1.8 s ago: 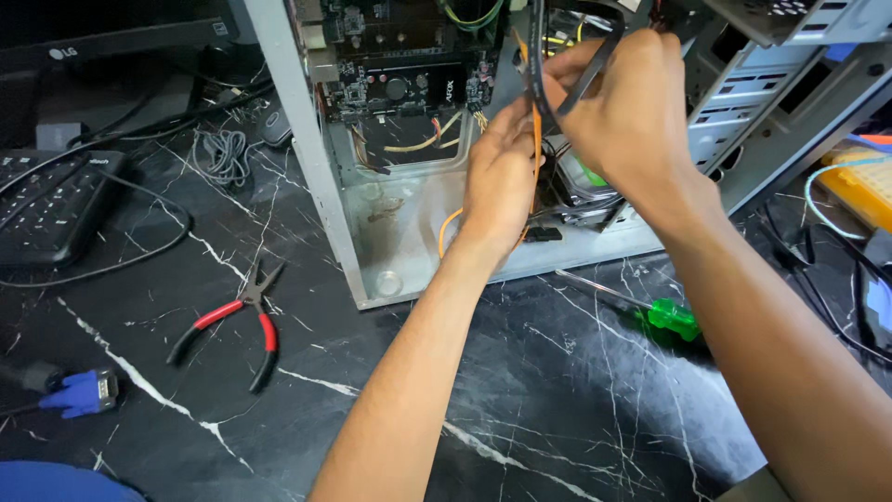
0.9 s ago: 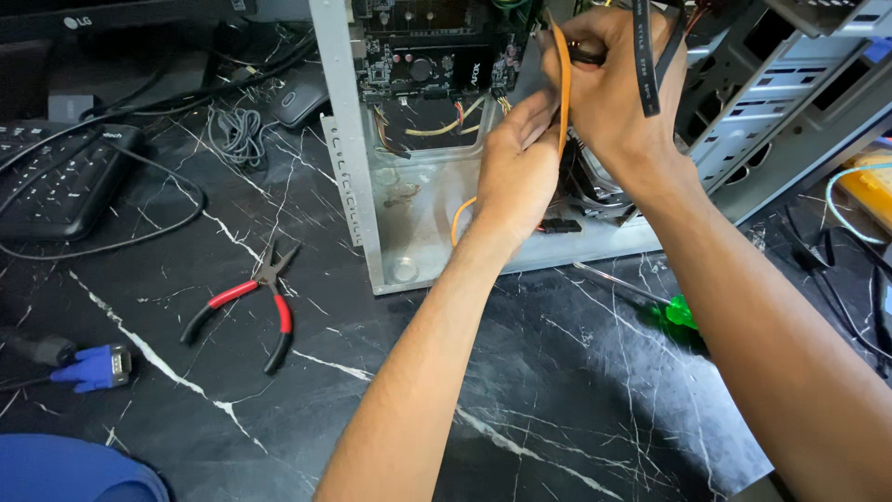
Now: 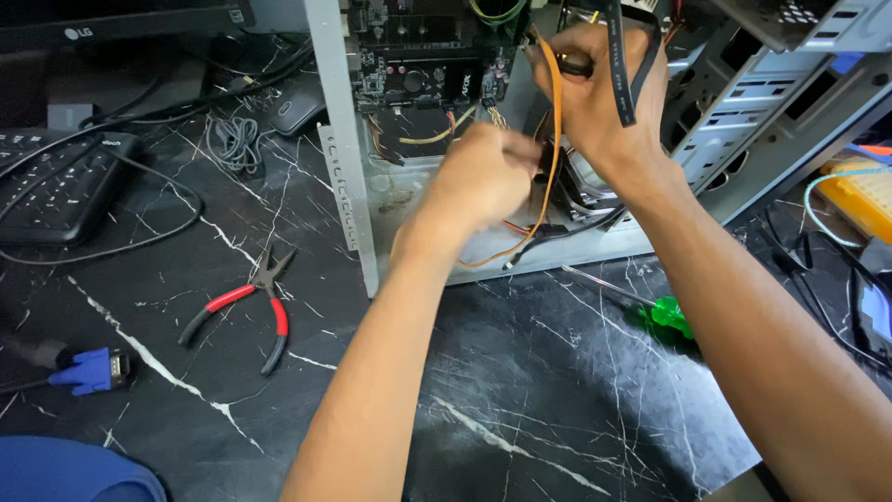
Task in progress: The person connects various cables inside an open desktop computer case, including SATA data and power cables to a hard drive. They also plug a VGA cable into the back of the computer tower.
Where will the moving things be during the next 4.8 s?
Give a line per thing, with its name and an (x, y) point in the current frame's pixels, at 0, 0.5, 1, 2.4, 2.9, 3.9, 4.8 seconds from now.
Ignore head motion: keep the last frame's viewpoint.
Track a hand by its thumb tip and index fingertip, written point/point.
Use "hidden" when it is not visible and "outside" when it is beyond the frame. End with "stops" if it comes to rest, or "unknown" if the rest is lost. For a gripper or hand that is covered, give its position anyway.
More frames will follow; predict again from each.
orange SATA data cable: (555, 160) (555, 165) (555, 170) (545, 181) (550, 183) (598, 201) (598, 201)
black SATA data cable: (622, 91) (626, 92) (632, 92) (617, 120) stops
multicolored drive power cable with black connectors: (538, 167) (521, 168) (522, 171) (512, 228) (522, 223) (545, 160) (529, 141)
left hand: (517, 172)/(541, 159) (504, 242)/(505, 221) (495, 245)/(513, 223) (497, 246)/(520, 239) (511, 215)/(537, 206) (551, 185)/(547, 138) (524, 144)/(530, 111)
right hand: (539, 55)/(544, 62) (532, 45)/(536, 52) (536, 52)/(541, 71) (599, 176)/(597, 132) (596, 225)/(597, 231) (570, 166)/(557, 161) (572, 172)/(563, 172)

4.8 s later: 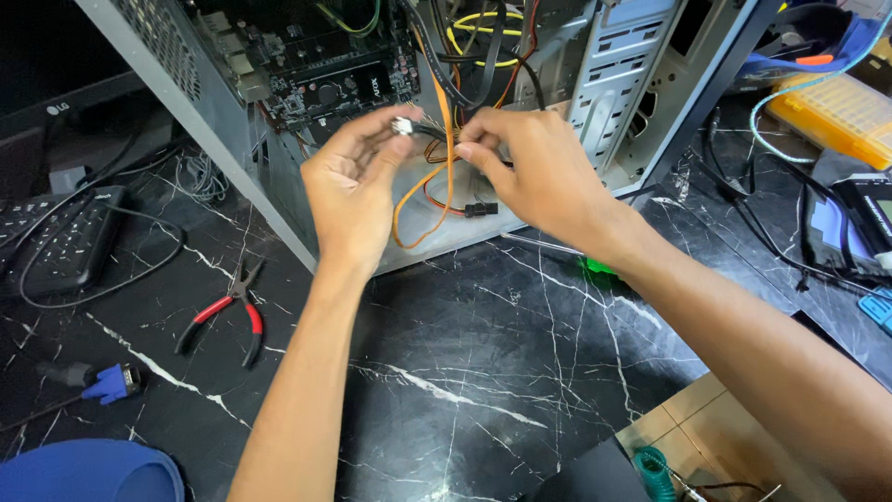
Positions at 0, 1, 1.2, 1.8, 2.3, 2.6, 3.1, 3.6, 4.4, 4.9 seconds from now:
multicolored drive power cable with black connectors: (415, 128) (447, 152) (451, 157) (467, 157) (473, 167) (470, 163) (470, 160) (469, 155) (465, 141) (461, 143)
left hand: (409, 132)/(405, 103) (443, 151)/(450, 145) (448, 163)/(451, 160) (442, 178)/(456, 180) (448, 174)/(452, 171) (445, 167)/(460, 137) (446, 175)/(455, 136) (442, 175)/(458, 153) (434, 183)/(457, 131) (433, 190)/(454, 129)
right hand: (463, 147)/(459, 148) (496, 235)/(438, 242) (509, 230)/(483, 253) (541, 198)/(515, 208) (546, 197)/(522, 207) (543, 201)/(520, 210) (541, 204)/(517, 212) (541, 200)/(521, 205) (587, 167)/(644, 97) (579, 166)/(602, 111)

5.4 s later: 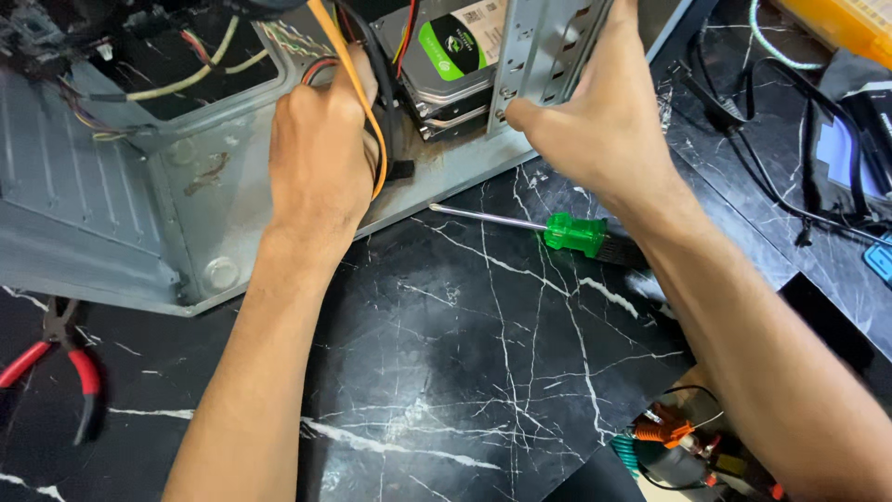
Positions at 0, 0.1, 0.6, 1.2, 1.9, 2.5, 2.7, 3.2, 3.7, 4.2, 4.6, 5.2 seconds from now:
orange SATA data cable: (379, 137) (379, 137) (379, 137) (315, 76) (286, 2) (293, 63) (293, 75) (321, 59) (311, 40) (313, 52) (320, 53) (349, 66)
black SATA data cable: (267, 7) (267, 7) (267, 7) (267, 7) (267, 7) outside outside outside outside outside outside outside
multicolored drive power cable with black connectors: (355, 67) (350, 69) (337, 106) (338, 89) (321, 100) (335, 98) (337, 97) (345, 91) (321, 99) (326, 92) (315, 101) (324, 102)
left hand: (325, 135)/(354, 71) (336, 146)/(339, 130) (354, 214)/(270, 125) (283, 151)/(270, 130) (302, 143)/(300, 131) (321, 171)/(283, 121) (346, 173)/(292, 110) (421, 144)/(312, 103) (380, 163)/(269, 59) (297, 107)/(238, 135) (353, 165)/(204, 100) (309, 165)/(275, 123)
right hand: (521, 99)/outside (528, 95)/outside (441, 238)/(428, 161) (375, 144)/(381, 142) (242, 71)/outside outside outside (388, 2)/outside (287, 67)/outside outside outside outside

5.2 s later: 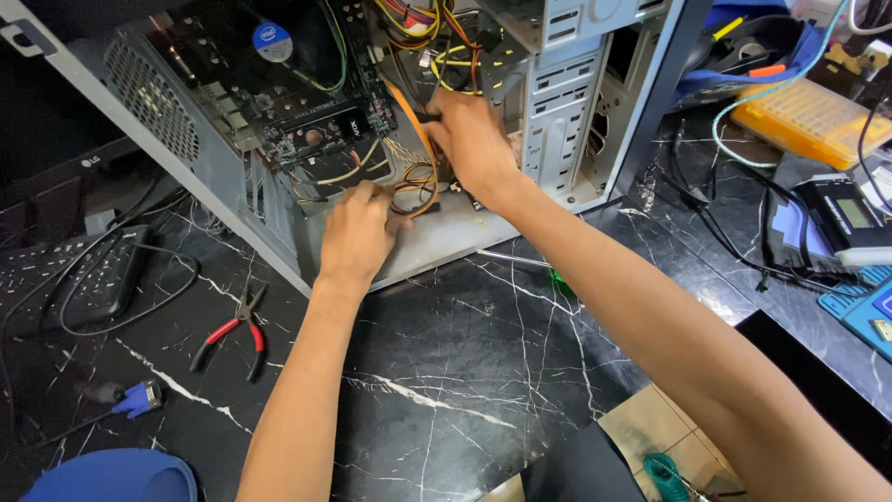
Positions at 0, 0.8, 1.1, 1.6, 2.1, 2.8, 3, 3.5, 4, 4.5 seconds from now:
open desktop computer case: (390, 95) (390, 95) (390, 95) (390, 95) (414, 145) (405, 125) stops
orange SATA data cable: (433, 167) (427, 148) (427, 149) (422, 166) (422, 183) stops
green-handled screwdriver: (560, 280) (560, 280) (560, 280) (560, 280) (576, 273) (622, 265) (614, 268) stops
black power cord: (102, 393) (102, 393) (102, 393) (102, 393) (102, 393) (102, 393) (102, 393) (102, 393) (102, 393) (95, 376)
left hand: (403, 224)/(386, 199) (401, 196)/(404, 202) (398, 203)/(401, 198) (398, 218)/(408, 205) (231, 230)/(192, 280) (277, 245)/(272, 233) (302, 272)/(221, 295) (422, 309)/(375, 288) (247, 350)/(227, 320) (124, 423)/(139, 354)
right hand: (424, 125)/(428, 111) (420, 156)/(437, 151) (422, 160)/(443, 152) (423, 192)/(446, 186) (543, 290)/(569, 243) (612, 281)/(630, 239) (605, 298)/(626, 261) (509, 352)/(511, 308) (349, 383)/(324, 341) (266, 392)/(246, 364)

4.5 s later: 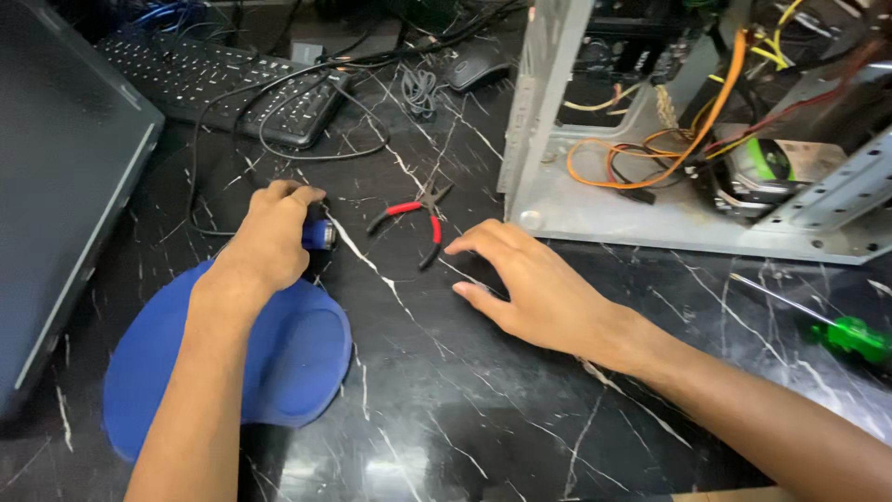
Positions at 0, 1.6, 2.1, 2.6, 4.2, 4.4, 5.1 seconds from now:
open desktop computer case: (711, 105) (711, 105) (711, 105) (711, 105) (835, 48) (847, 54) (817, 54)
black power cord: (286, 195) outside outside hidden outside stops
VGA cable with blue plug: (319, 234) (319, 234) (319, 234) (319, 234) outside outside outside
left hand: (286, 249)/(316, 194) outside outside outside outside outside outside
right hand: (462, 289)/(448, 252) outside outside outside outside outside outside

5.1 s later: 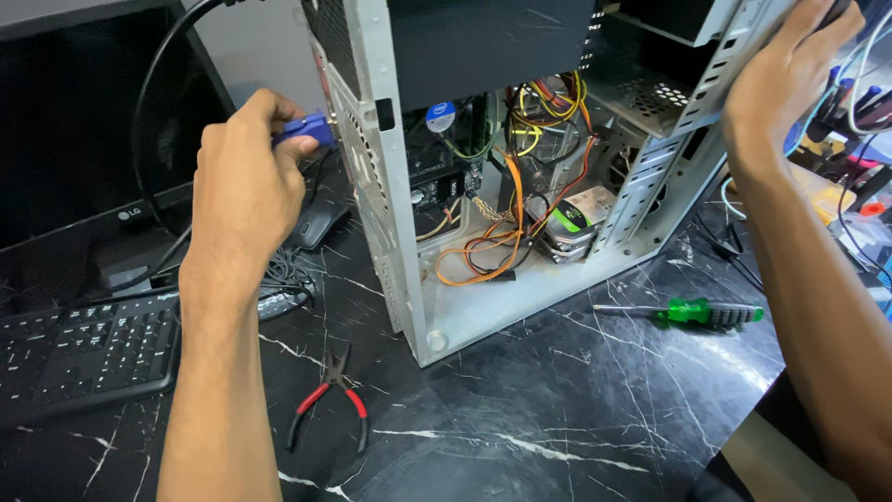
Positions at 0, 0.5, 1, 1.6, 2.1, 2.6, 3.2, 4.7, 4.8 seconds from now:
open desktop computer case: (544, 132) (545, 138) (546, 133) (545, 133) (545, 128) (545, 129) (548, 130) (551, 120) (569, 120)
VGA cable with blue plug: (309, 131) (297, 132) (297, 135) (309, 247) (280, 154) (297, 134) (305, 130) hidden hidden
left hand: (291, 148)/(300, 128) (284, 142)/(296, 124) (295, 143)/(298, 128) (289, 240)/(342, 210) (313, 169)/(300, 139) (302, 150)/(315, 120) (310, 146)/(324, 115) (306, 128)/(296, 91) (369, 158)/(321, 98)
right hand: (822, 8)/outside (818, 10)/outside (815, 12)/outside (822, 17)/outside (814, 16)/outside (812, 15)/outside (813, 15)/outside outside outside

